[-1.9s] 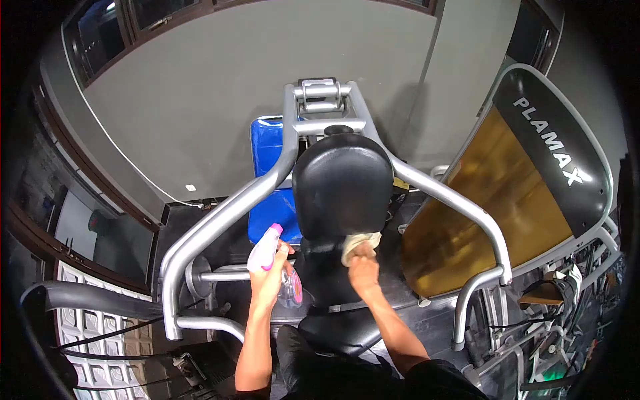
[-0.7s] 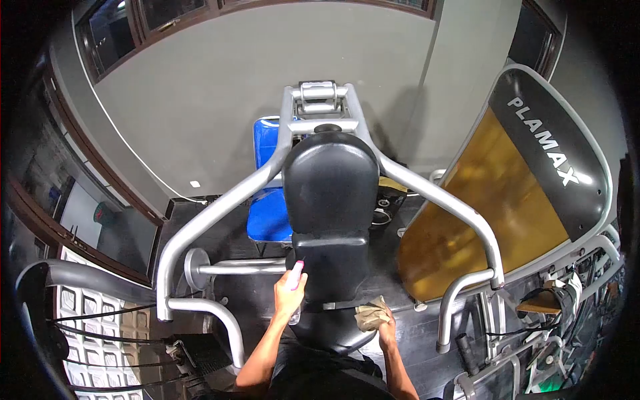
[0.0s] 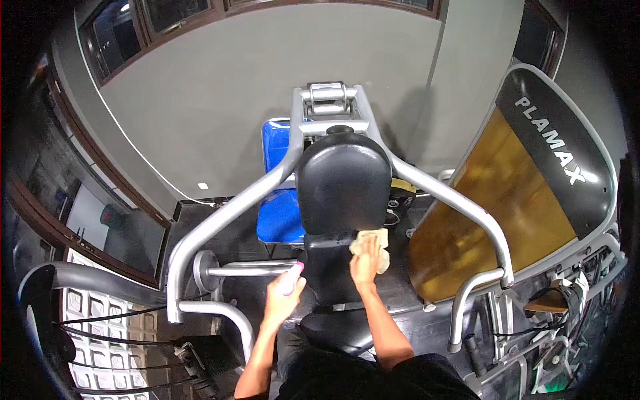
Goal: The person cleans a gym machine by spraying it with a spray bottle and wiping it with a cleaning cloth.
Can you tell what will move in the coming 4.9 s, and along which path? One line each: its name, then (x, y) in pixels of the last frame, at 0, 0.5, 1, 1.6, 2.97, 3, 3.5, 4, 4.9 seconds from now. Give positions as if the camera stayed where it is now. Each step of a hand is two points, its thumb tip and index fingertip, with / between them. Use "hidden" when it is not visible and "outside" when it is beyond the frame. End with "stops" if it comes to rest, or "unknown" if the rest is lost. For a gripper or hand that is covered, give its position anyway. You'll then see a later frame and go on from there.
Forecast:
spray bottle with white and pink nozzle: (290, 286) (284, 279) (281, 281) (279, 284) (282, 285) (282, 285) (278, 283) (274, 283) (267, 280)
beige cleaning cloth: (371, 248) (323, 243) (341, 242) (374, 243) (374, 253) (375, 249) (327, 248) (319, 244) (302, 287)
left hand: (304, 281)/(300, 269) (298, 274)/(296, 268) (293, 274)/(291, 259) (291, 275)/(289, 260) (294, 277)/(293, 266) (294, 277)/(294, 267) (288, 275)/(289, 267) (285, 273)/(286, 265) (277, 272)/(277, 271)
right hand: (358, 253)/(366, 234) (295, 252)/(293, 242) (334, 249)/(333, 237) (371, 254)/(374, 246) (367, 262)/(372, 246) (367, 257)/(372, 241) (308, 257)/(299, 244) (295, 248)/(297, 243) (310, 276)/(301, 273)

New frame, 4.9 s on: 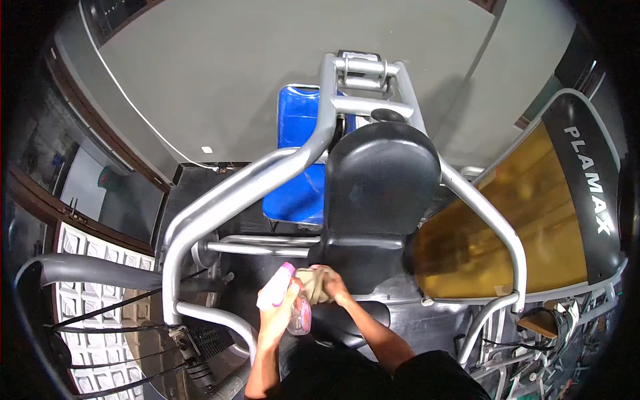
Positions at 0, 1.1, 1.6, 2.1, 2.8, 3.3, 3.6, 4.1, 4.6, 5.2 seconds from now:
spray bottle with white and pink nozzle: (284, 294) (305, 304) (300, 334) (299, 345) (315, 319) (336, 322) (327, 326) (315, 334) (303, 360) (317, 358)
beige cleaning cloth: (313, 284) (400, 254) (412, 253) (364, 254) (385, 313) (386, 312) (410, 252) (361, 244) (364, 258) (408, 250)
left hand: (297, 286)/(297, 283) (318, 295)/(317, 289) (316, 329)/(314, 323) (314, 340)/(311, 338) (325, 312)/(321, 308) (351, 319)/(348, 308) (340, 324)/(336, 316) (326, 334)/(322, 324) (314, 357)/(310, 356) (327, 355)/(326, 354)
right hand: (323, 273)/(313, 268) (401, 252)/(403, 240) (411, 255)/(414, 244) (332, 264)/(333, 241) (405, 309)/(395, 301) (410, 307)/(400, 298) (396, 264)/(404, 251) (362, 263)/(354, 248) (350, 260)/(350, 240) (405, 263)/(418, 248)

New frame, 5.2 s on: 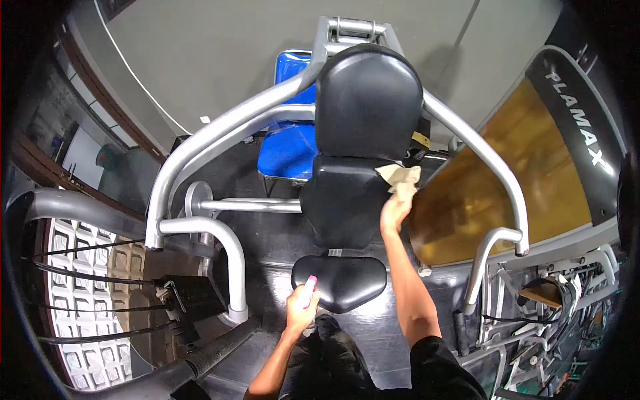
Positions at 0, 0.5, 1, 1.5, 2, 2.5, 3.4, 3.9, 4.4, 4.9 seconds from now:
spray bottle with white and pink nozzle: (307, 294) (295, 289) (308, 289) (302, 288) (303, 282) (302, 284) (286, 289) (282, 291) (289, 293) (291, 289)
beige cleaning cloth: (400, 179) (340, 176) (352, 194) (378, 196) (387, 191) (348, 198) (346, 217) (350, 230) (374, 199) (339, 197)
left hand: (318, 291)/(317, 291) (305, 284)/(303, 287) (320, 286)/(316, 286) (315, 284)/(312, 284) (315, 281)/(313, 273) (313, 283)/(312, 275) (299, 284)/(297, 285) (295, 287)/(292, 286) (302, 290)/(299, 287) (306, 286)/(302, 284)
right hand: (398, 192)/(410, 177) (314, 186)/(303, 173) (346, 214)/(339, 205) (350, 204)/(352, 184) (373, 206)/(375, 191) (346, 214)/(342, 202) (364, 225)/(359, 210) (369, 232)/(367, 217) (361, 202)/(394, 186) (336, 207)/(343, 190)

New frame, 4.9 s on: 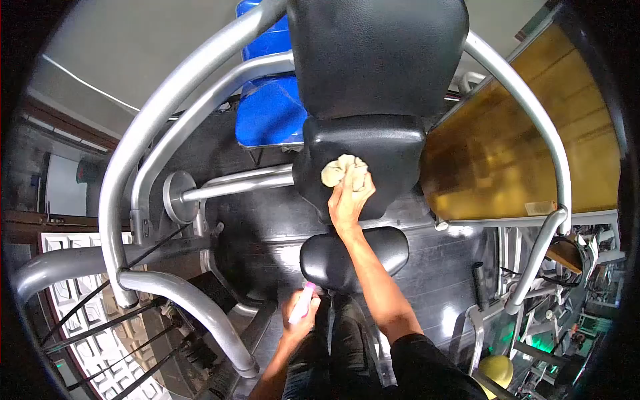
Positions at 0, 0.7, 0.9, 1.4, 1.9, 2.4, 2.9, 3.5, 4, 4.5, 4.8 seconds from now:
spray bottle with white and pink nozzle: (302, 304) (311, 305) (310, 305) (315, 305) (310, 309) (303, 309) (309, 306) (315, 305) stops
beige cleaning cloth: (345, 172) (395, 176) (388, 173) (305, 168) (309, 195) (334, 201) (338, 200) (378, 168) (396, 169) (401, 207) (414, 163)
left hand: (319, 298)/(314, 295) (325, 302)/(321, 300) (324, 302)/(320, 300) (330, 302)/(326, 299) (323, 308)/(318, 304) (314, 306)/(310, 304) (323, 301)/(318, 298) (331, 299)/(327, 297) (330, 299)/(328, 299) (321, 294)/(319, 293) (324, 296)/(322, 295)
right hand: (342, 185)/(349, 162) (376, 188)/(411, 167) (383, 179)/(397, 157) (306, 178)/(293, 163) (295, 200)/(282, 189) (350, 205)/(329, 200) (352, 208)/(335, 202) (387, 172)/(378, 163) (397, 174)/(398, 159) (400, 214)/(401, 199) (420, 165)/(426, 146)

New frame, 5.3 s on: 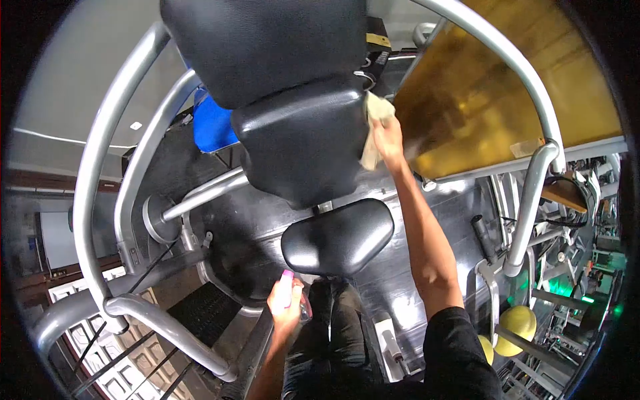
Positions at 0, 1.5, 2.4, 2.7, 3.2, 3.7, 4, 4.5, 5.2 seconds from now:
spray bottle with white and pink nozzle: (290, 293) (326, 272) (301, 285) (312, 283) (297, 293) (289, 294) (287, 292) (292, 286) (290, 279)
beige cleaning cloth: (376, 124) (360, 184) (386, 243) (368, 210) (318, 190) (350, 191) (370, 126) (352, 197) (357, 172)
left hand: (300, 287)/(297, 285) (338, 263)/(335, 263) (309, 278)/(306, 281) (321, 278)/(315, 278) (309, 285)/(305, 286) (302, 286)/(296, 287) (300, 283)/(295, 284) (303, 280)/(300, 279) (302, 272)/(299, 271)
right hand: (372, 118)/(373, 108) (355, 178)/(357, 172) (391, 231)/(393, 224) (367, 206)/(374, 199) (316, 194)/(302, 190) (353, 191)/(360, 178) (371, 142)/(370, 116) (356, 195)/(357, 186) (356, 177)/(371, 159)

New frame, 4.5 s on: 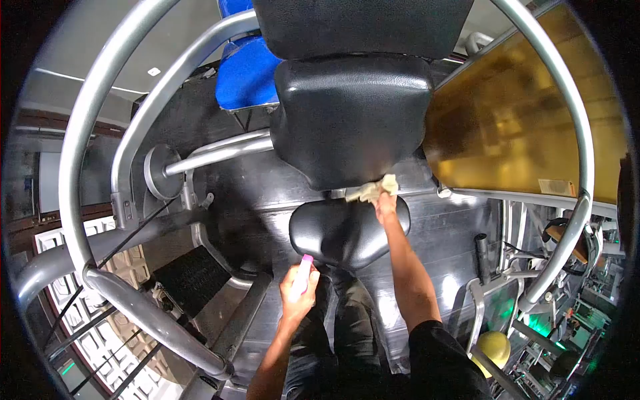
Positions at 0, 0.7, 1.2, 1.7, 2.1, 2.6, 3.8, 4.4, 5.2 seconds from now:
spray bottle with white and pink nozzle: (302, 277) (302, 269) (295, 265) (287, 272) (278, 283) (273, 289) (270, 287) (287, 284) (308, 288)
beige cleaning cloth: (375, 189) (394, 165) (392, 180) (367, 160) (328, 200) (271, 153) (349, 195) (393, 178) (428, 114)
left hand: (316, 272)/(312, 270) (317, 263)/(313, 262) (309, 255)/(305, 255) (302, 261)/(297, 260) (292, 276)/(288, 275) (286, 284)/(281, 283) (282, 282)/(279, 283) (300, 279)/(296, 279) (322, 283)/(318, 278)
right hand: (380, 188)/(383, 178) (391, 171)/(411, 156) (393, 174)/(404, 166) (352, 168)/(349, 154) (327, 206)/(319, 196) (268, 167)/(259, 148) (347, 205)/(338, 199) (397, 176)/(400, 169) (432, 116)/(429, 115)

